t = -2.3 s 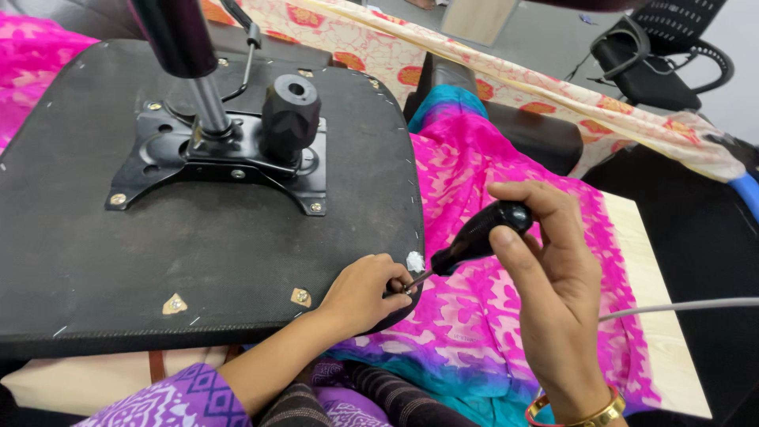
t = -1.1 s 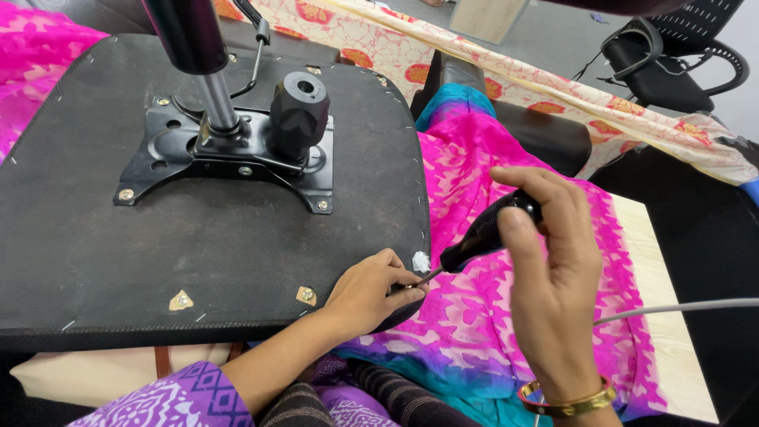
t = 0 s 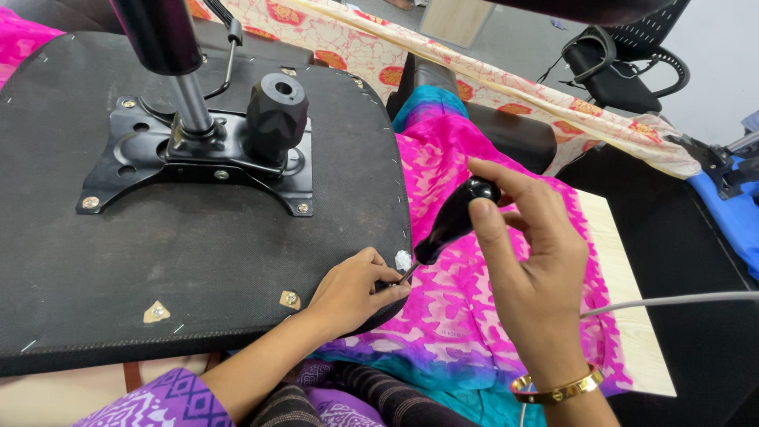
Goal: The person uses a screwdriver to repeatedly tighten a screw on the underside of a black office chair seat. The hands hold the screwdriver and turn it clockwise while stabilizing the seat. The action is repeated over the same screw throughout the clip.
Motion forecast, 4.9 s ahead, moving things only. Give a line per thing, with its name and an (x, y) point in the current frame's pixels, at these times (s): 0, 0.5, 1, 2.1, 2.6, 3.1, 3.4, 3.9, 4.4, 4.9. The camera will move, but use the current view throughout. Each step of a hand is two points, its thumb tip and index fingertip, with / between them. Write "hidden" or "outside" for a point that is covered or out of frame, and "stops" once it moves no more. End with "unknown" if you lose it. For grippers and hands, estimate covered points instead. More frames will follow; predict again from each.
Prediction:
black-handled screwdriver: (447, 225) (459, 227) (441, 225) (444, 233) (463, 239) (464, 241) (457, 230) (450, 228) (458, 228) (449, 229)
right hand: (477, 203)/(479, 169) (514, 211)/(498, 168) (451, 198)/(455, 172) (444, 203)/(457, 178) (472, 196)/(489, 187) (474, 211)/(478, 173) (484, 221)/(472, 160) (464, 214)/(464, 164) (487, 219)/(487, 163) (479, 226)/(459, 186)

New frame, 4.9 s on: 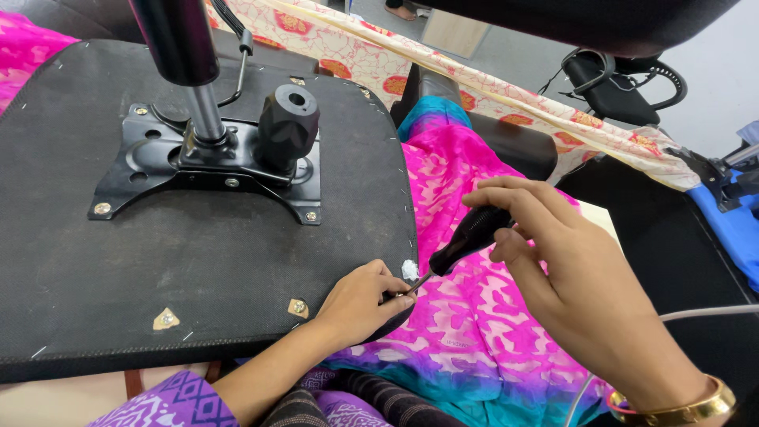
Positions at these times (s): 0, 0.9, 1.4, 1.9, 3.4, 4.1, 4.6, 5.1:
black-handled screwdriver: (463, 241) (457, 241) (463, 243) (468, 255) (476, 255) (467, 251) (471, 251) (480, 254)
right hand: (493, 238)/(472, 199) (456, 218)/(457, 179) (490, 215)/(480, 185) (474, 234)/(475, 204) (473, 232)/(494, 229) (486, 256)/(466, 203) (470, 263)/(462, 209) (494, 242)/(508, 214)

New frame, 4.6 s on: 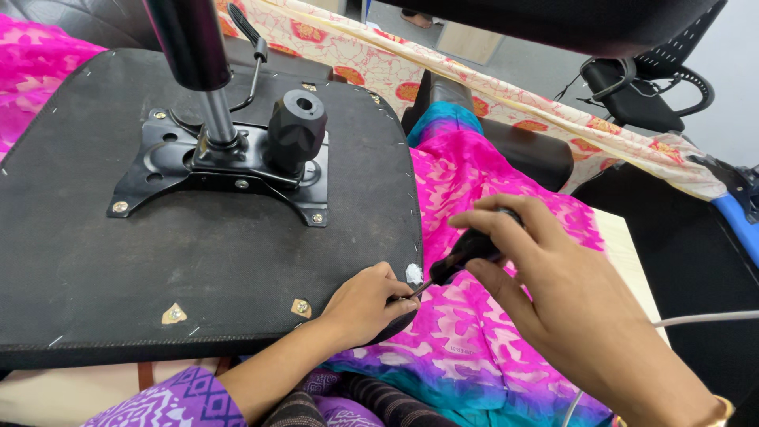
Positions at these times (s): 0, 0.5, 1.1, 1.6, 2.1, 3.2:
right hand: (460, 265)/(455, 212) (490, 246)/(507, 218) (471, 254)/(479, 206) (483, 252)/(514, 229) (473, 244)/(513, 244) (470, 244)/(505, 233)

